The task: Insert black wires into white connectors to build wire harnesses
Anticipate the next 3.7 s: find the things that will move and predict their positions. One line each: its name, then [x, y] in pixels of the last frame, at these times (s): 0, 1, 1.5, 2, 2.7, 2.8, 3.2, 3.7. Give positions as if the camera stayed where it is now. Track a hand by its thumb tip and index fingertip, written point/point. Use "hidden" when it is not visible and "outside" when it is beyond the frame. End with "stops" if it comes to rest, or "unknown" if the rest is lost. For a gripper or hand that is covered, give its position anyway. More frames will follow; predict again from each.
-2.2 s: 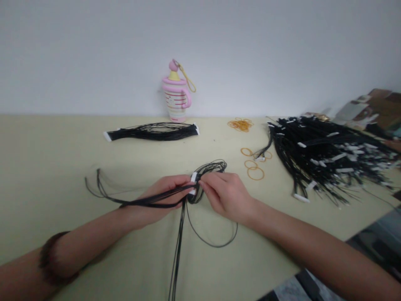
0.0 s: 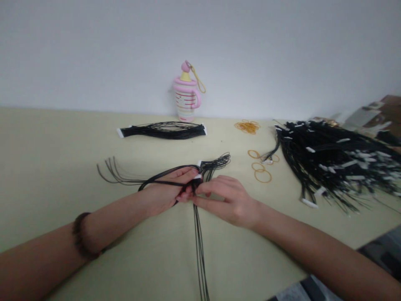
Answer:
black wire harness with white connectors: [197, 177] [199, 177] [199, 176] [199, 177] [202, 183] [203, 185] [203, 186] [202, 182]
left hand: [201, 173]/[198, 179] [199, 172]/[200, 179] [198, 173]/[200, 177] [198, 173]/[200, 178] [203, 184]/[203, 190] [203, 185]/[204, 191] [205, 187]/[204, 192] [202, 180]/[202, 185]
right hand: [201, 204]/[193, 200] [226, 170]/[223, 173] [227, 178]/[226, 184] [227, 178]/[227, 183] [220, 185]/[217, 189] [215, 190]/[216, 195] [215, 188]/[215, 192] [216, 185]/[210, 184]

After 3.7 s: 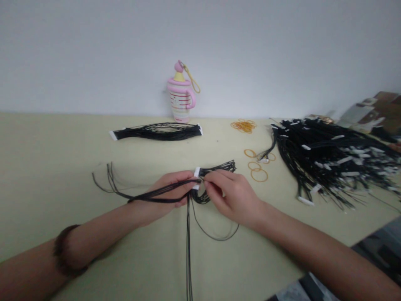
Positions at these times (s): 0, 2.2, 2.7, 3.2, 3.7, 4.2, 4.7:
black wire harness with white connectors: [196, 184] [198, 181] [195, 177] [193, 174] [193, 176] [197, 180] [197, 180]
left hand: [197, 182]/[197, 187] [202, 180]/[201, 187] [197, 176]/[197, 181] [191, 171]/[194, 175] [191, 172]/[194, 176] [197, 178]/[196, 186] [196, 178]/[196, 186]
right hand: [210, 187]/[205, 186] [213, 201]/[207, 205] [251, 135]/[244, 140] [222, 168]/[225, 174] [224, 173]/[224, 178] [215, 178]/[212, 177] [215, 178]/[212, 177]

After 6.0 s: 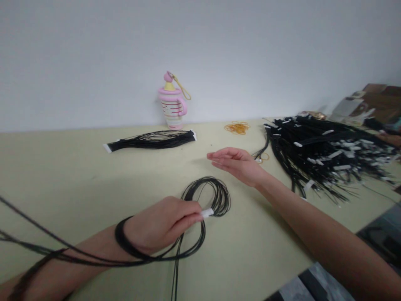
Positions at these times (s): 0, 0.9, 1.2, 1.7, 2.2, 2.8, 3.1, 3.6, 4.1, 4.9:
black wire harness with white connectors: [204, 209] [188, 185] [187, 185] [187, 184] [187, 185] [183, 180] [182, 180] [183, 178] [185, 181] [188, 189]
left hand: [203, 217]/[199, 227] [189, 184]/[186, 192] [190, 183]/[186, 191] [190, 182]/[187, 190] [190, 183]/[187, 190] [185, 177]/[186, 183] [183, 177]/[184, 184] [182, 177]/[183, 183] [183, 181]/[185, 184] [188, 184]/[186, 195]
right hand: [220, 162]/[214, 158] [184, 207]/[184, 205] [189, 204]/[186, 204] [188, 203]/[188, 202] [191, 204]/[189, 206] [253, 128]/[252, 133] [216, 164]/[216, 167] [213, 182]/[214, 187] [210, 183]/[212, 189] [203, 190]/[204, 195]

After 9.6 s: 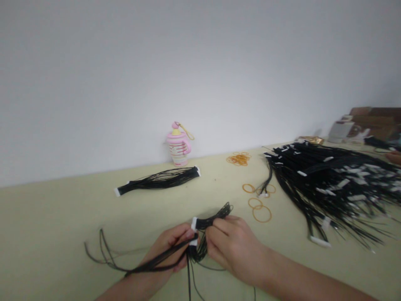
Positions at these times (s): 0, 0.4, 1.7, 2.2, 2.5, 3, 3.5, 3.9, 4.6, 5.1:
black wire harness with white connectors: [195, 239] [196, 244] [195, 234] [196, 235] [196, 236] [191, 234] [187, 227] stops
left hand: [195, 235]/[194, 247] [197, 237]/[192, 250] [198, 232]/[196, 245] [198, 235]/[197, 249] [198, 236]/[198, 250] [195, 230]/[195, 238] [188, 223]/[191, 229] [185, 220]/[188, 225] stops
right hand: [208, 241]/[213, 249] [207, 242]/[210, 250] [206, 259]/[206, 259] [185, 267]/[186, 261] [192, 266]/[187, 267] [253, 170]/[255, 177] [215, 226]/[219, 236] [217, 232]/[225, 246] [218, 233]/[223, 246] [218, 232]/[220, 244]

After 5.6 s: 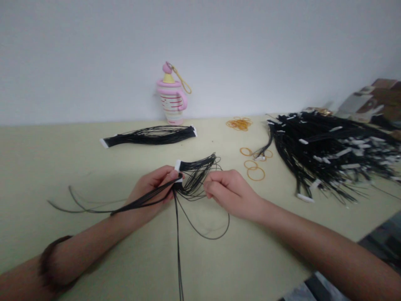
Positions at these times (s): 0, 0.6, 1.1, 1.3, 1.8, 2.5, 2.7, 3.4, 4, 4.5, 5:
black wire harness with white connectors: [182, 180] [191, 190] [202, 215] [201, 203] [186, 180] [184, 180] [184, 179] [183, 180] [185, 183] stops
left hand: [181, 174]/[183, 180] [191, 193]/[191, 200] [194, 233]/[191, 234] [199, 212]/[196, 219] [186, 176]/[184, 188] [186, 176]/[186, 188] [186, 177]/[186, 186] [182, 178]/[183, 179] [186, 178]/[187, 183] [185, 180]/[186, 187] [184, 180]/[186, 187]
right hand: [210, 184]/[212, 198] [198, 196]/[199, 201] [215, 166]/[211, 163] [221, 159]/[217, 143] [189, 208]/[190, 204] [193, 199]/[184, 199] [244, 135]/[243, 140] [205, 184]/[204, 192] [206, 188]/[207, 195] [206, 190]/[207, 198] [204, 190]/[204, 196]

